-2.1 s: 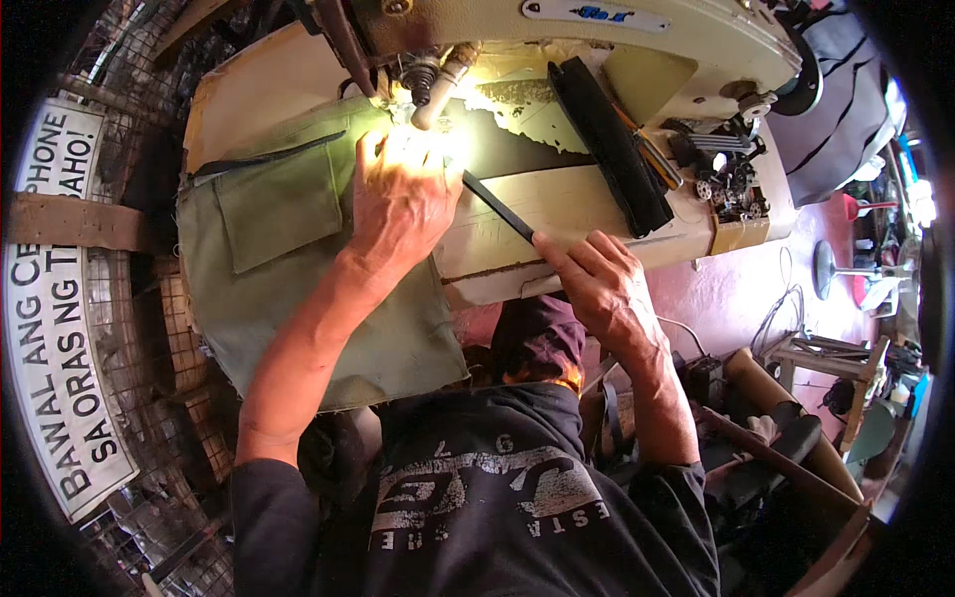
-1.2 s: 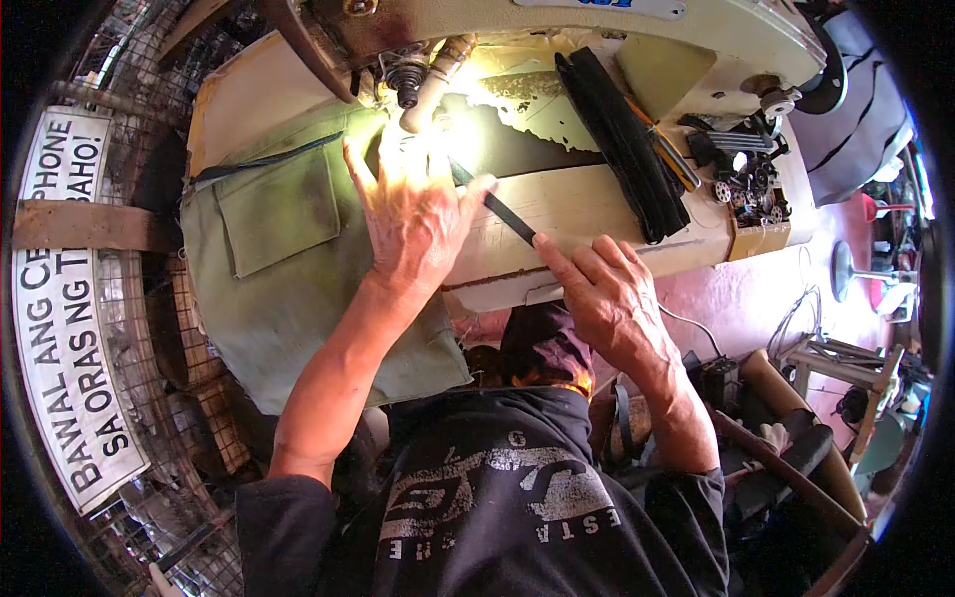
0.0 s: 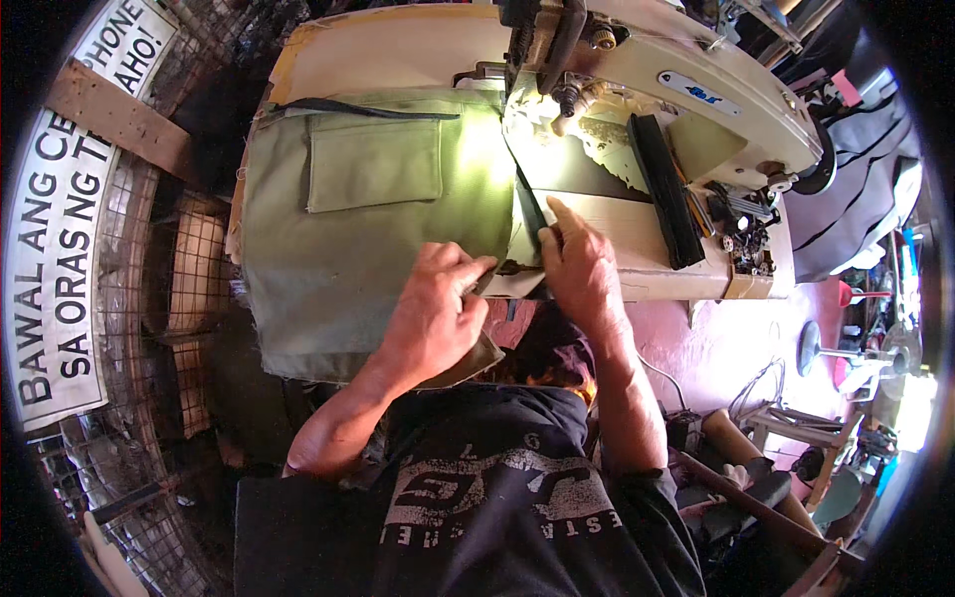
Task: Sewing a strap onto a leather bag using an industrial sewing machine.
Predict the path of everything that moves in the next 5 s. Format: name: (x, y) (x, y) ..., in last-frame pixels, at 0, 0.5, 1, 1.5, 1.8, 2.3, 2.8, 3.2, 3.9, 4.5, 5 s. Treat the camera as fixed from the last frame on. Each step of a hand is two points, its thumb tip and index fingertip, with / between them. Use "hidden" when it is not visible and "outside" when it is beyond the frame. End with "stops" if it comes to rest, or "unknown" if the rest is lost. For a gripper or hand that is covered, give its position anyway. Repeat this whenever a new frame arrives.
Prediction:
olive green bag panel with pocket: (376, 231) (377, 235) (381, 223) (381, 217) (380, 217) (379, 225) (378, 213) (376, 204) (375, 183) (381, 170) (386, 181)
long black strap: (533, 213) (521, 234) (523, 228) (516, 220) (512, 217) (510, 210) (509, 192) (507, 193) (504, 167) (506, 159) (509, 237)
left hand: (466, 298)/(489, 261) (490, 306)/(499, 272) (487, 223)/(504, 194) (494, 226)/(508, 191) (489, 209)/(500, 183) (483, 209)/(513, 180) (490, 188)/(508, 164) (492, 204)/(507, 181) (492, 173)/(504, 154) (491, 163)/(503, 142) (474, 295)/(495, 264)
right hand: (548, 231)/(553, 200) (528, 254)/(533, 211) (520, 250)/(532, 218) (513, 253)/(520, 227) (514, 256)/(518, 234) (522, 271)/(518, 227) (517, 255)/(515, 216) (510, 248)/(515, 210) (513, 217)/(510, 178) (511, 200)/(515, 162) (489, 330)/(508, 295)

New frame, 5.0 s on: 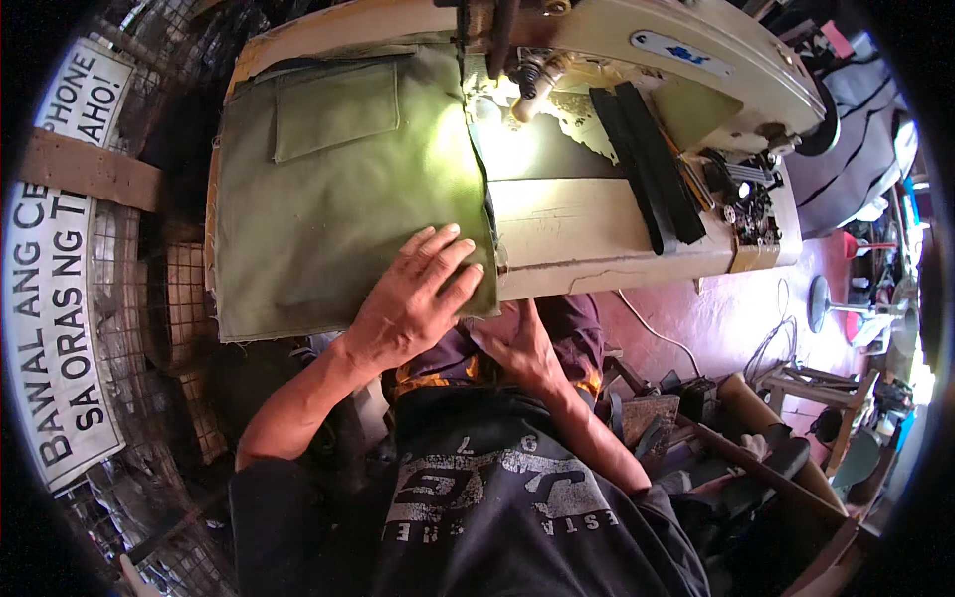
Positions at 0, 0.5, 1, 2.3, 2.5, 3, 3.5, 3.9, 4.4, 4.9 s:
long black strap: (491, 231) (480, 281) (543, 285) (513, 253) (520, 255) (522, 256) (577, 237) (593, 239) (592, 239) (545, 199)
left hand: (458, 301)/(475, 266) (441, 282)/(453, 246) (429, 273)/(448, 240) (445, 288)/(461, 258) (455, 299)/(476, 268) (461, 288)/(471, 258) (542, 216)/(565, 201) (558, 214)/(583, 209) (560, 228)/(580, 220) (565, 265)/(575, 223)
right hand: (480, 332)/(497, 293) (540, 352)/(543, 321) (590, 390)/(586, 370) (524, 288)/(541, 255) (530, 295)/(544, 263) (539, 302)/(548, 265) (605, 266)/(611, 251) (622, 265)/(624, 246) (627, 287)/(618, 249) (618, 286)/(597, 232)

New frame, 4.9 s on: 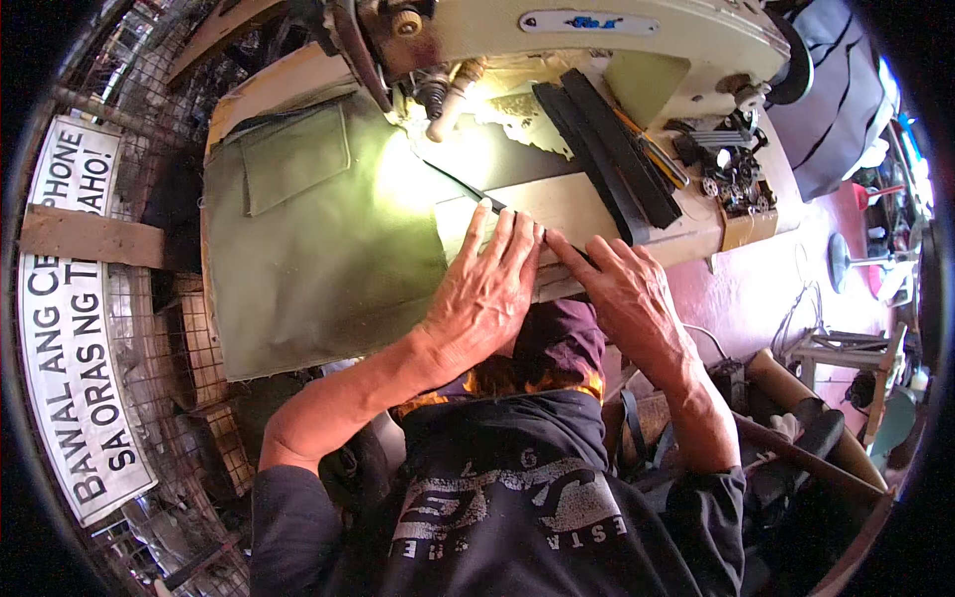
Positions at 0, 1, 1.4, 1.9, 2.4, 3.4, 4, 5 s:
olive green bag panel with pocket: (324, 234) (324, 234) (324, 234) (325, 232) (327, 232) (327, 226) (321, 227) (319, 210)
long black strap: (500, 209) (513, 214) (506, 224) (469, 295) (468, 283) (453, 255) (449, 255) (442, 225)
left hand: (530, 273)/(535, 228) (478, 223)/(451, 183) (508, 327)/(519, 273) (422, 331)/(440, 289) (436, 336)/(451, 293) (419, 239)/(435, 201) (419, 235)/(443, 204) (416, 215)/(431, 182)
right hand: (593, 285)/(559, 233) (596, 273)/(550, 222) (589, 293)/(545, 232) (487, 362)/(488, 279) (467, 340)/(480, 267) (469, 326)/(462, 279) (469, 325)/(455, 280) (462, 301)/(444, 255)

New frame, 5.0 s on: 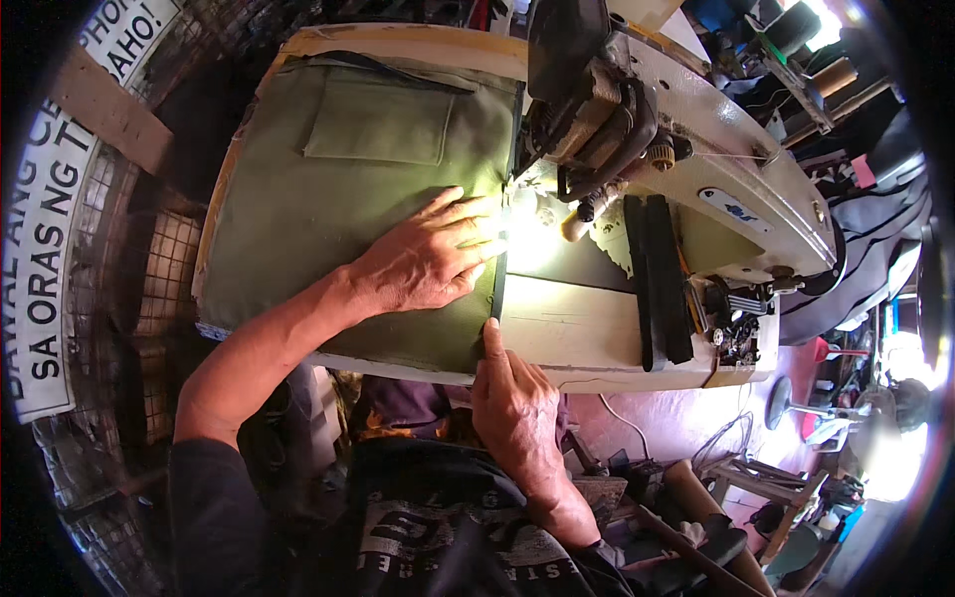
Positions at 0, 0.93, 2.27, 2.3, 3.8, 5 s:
olive green bag panel with pocket: (361, 206) (353, 187) (371, 185) (372, 185) (375, 182) (381, 117)
long black strap: (498, 291) (508, 269) (503, 334) (499, 334) (499, 304) (491, 350)
left hand: (475, 268)/(504, 244) (491, 278)/(510, 243) (483, 302)/(508, 274) (482, 302)/(507, 274) (482, 302)/(508, 264) (479, 229)/(495, 213)
right hand: (488, 368)/(491, 322) (500, 321)/(500, 282) (500, 356)/(514, 317) (499, 356)/(514, 317) (492, 363)/(497, 317) (503, 286)/(502, 239)

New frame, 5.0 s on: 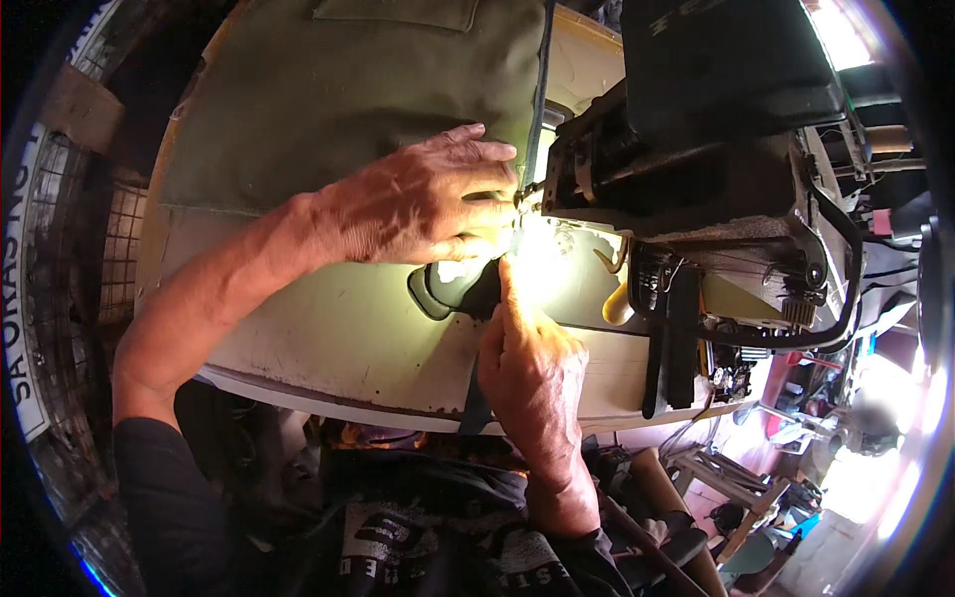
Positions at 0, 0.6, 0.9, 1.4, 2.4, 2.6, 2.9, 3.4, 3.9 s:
olive green bag panel with pocket: (358, 90) (372, 77) (366, 68) (362, 68) (362, 65) (364, 61) (366, 56) (298, 127) (274, 225)
long black strap: (480, 385) (482, 377) (478, 372) (488, 344) (487, 344) (487, 346) (485, 336) (477, 352) (482, 360)
left hand: (479, 247)/(501, 228) (481, 240)/(503, 221) (478, 228)/(507, 210) (489, 268)/(526, 242) (482, 266)/(514, 235) (480, 264)/(510, 237) (427, 183)/(468, 145) (304, 207)/(297, 136) (321, 393)/(372, 353)
right hand: (502, 318)/(507, 262) (506, 302)/(511, 245) (506, 298)/(514, 246) (792, 374)/(804, 351) (832, 337)/(832, 324) (788, 346)/(807, 334) (752, 370)/(769, 361) (523, 302)/(525, 265) (529, 259)/(537, 232)

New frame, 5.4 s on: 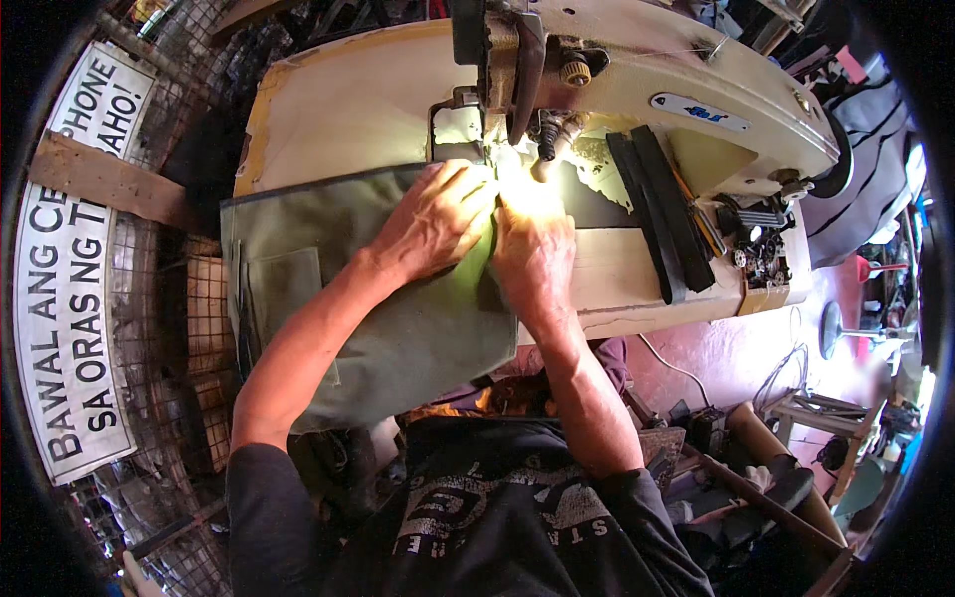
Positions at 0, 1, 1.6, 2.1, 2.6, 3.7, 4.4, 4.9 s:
olive green bag panel with pocket: (370, 291) (367, 279) (365, 276) (365, 278) (365, 272) (363, 276) stops
long black strap: (492, 239) (491, 226) (490, 231) (490, 232) (482, 231) (506, 253) (494, 307) (502, 319)
left hand: (480, 213)/(494, 191) (484, 210)/(499, 177) (478, 220)/(488, 189) (476, 213)/(490, 187) (472, 212)/(488, 187) (466, 296)/(468, 258) (425, 335)/(442, 311) (437, 343)/(463, 324)
right hand: (503, 213)/(505, 203) (503, 225)/(503, 213) (504, 233)/(502, 209) (501, 236)/(499, 209) (498, 237)/(494, 216) (509, 264)/(517, 240) (501, 375)/(515, 335) (508, 342)/(525, 312)

